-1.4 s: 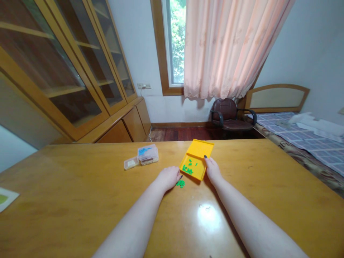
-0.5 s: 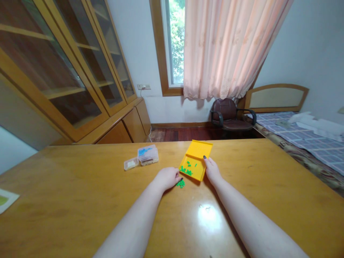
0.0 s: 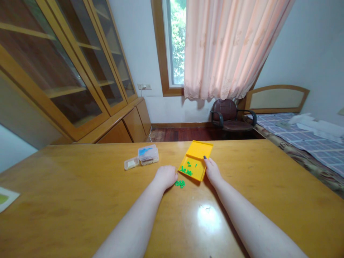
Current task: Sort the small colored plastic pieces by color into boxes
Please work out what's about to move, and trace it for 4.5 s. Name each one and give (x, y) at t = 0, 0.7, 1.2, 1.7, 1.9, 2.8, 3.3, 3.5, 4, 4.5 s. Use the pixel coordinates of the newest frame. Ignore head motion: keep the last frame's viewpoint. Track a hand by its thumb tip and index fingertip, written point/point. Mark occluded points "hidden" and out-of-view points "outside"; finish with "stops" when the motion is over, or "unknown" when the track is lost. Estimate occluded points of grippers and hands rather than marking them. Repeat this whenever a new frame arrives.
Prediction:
pile of small green plastic pieces: (180, 184) (180, 184) (180, 184) (184, 182) (184, 182) (178, 174) (180, 171) stops
left hand: (176, 173)/(173, 175) (180, 168)/(181, 165) (176, 189)/(176, 178) (189, 182)/(178, 169) (189, 181)/(181, 168) (179, 171)/(179, 167) (180, 171)/(180, 170) (179, 166)/(179, 165) (183, 166)/(184, 160) (183, 172)/(182, 170)

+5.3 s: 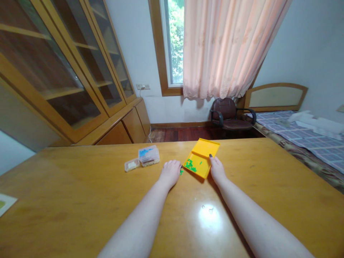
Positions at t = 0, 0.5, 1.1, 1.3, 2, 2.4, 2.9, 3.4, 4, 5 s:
left hand: (181, 167)/(180, 168) (181, 171)/(180, 171) (183, 166)/(183, 162) (184, 172)/(182, 170) (182, 168)/(181, 170) (183, 169)/(181, 168) (182, 166)/(184, 161) (180, 173)/(178, 171) stops

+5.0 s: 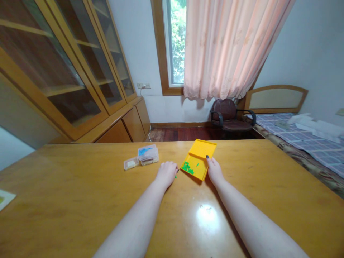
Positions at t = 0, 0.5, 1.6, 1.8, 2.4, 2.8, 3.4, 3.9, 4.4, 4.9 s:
left hand: (177, 170)/(176, 171) (179, 165)/(182, 162) (174, 170)/(175, 171) (179, 167)/(183, 164) (175, 172)/(175, 173) (175, 170)/(174, 171) (171, 172)/(172, 171) (179, 167)/(181, 158) (167, 173)/(168, 171) (170, 171)/(168, 173)

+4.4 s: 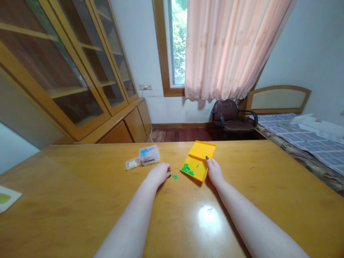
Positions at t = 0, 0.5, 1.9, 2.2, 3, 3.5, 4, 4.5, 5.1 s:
left hand: (169, 174)/(169, 172) (171, 172)/(169, 173) (178, 164)/(179, 159) (172, 171)/(173, 170) (174, 170)/(174, 171) (180, 167)/(183, 162) (172, 178)/(173, 175) (177, 171)/(178, 171) (173, 175)/(175, 174)

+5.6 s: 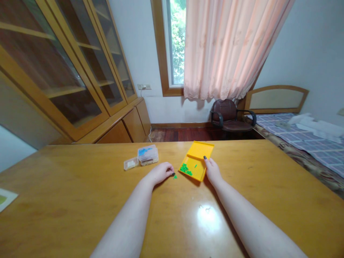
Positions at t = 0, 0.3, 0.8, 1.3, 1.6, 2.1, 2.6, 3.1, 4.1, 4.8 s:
left hand: (173, 173)/(173, 174) (179, 166)/(182, 159) (172, 176)/(177, 175) (172, 175)/(175, 176) (178, 167)/(180, 167) (177, 177)/(178, 176) (179, 166)/(181, 163) (178, 179)/(172, 179) (187, 180)/(181, 156) (189, 181)/(177, 152)

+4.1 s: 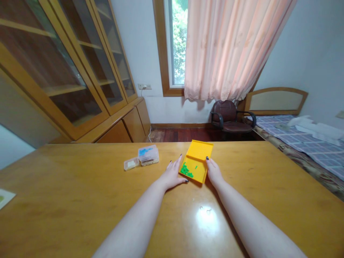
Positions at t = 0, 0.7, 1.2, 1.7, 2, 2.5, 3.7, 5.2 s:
yellow hinged plastic box: (196, 161) (194, 162) (194, 161) (192, 167) (193, 169) (188, 159) (186, 158) (185, 157)
left hand: (187, 181)/(182, 156) (190, 182)/(177, 152) (188, 178)/(172, 151) (188, 175)/(174, 153) (184, 167)/(184, 157) (183, 163)/(175, 151) (180, 165)/(177, 159) (142, 155)/(139, 151)
right hand: (206, 158)/(201, 157) (202, 160)/(197, 156) (209, 154)/(194, 156) (204, 158)/(197, 157) (200, 162)/(197, 158) (195, 165)/(196, 159) (193, 166)/(196, 157) (153, 158)/(156, 148)

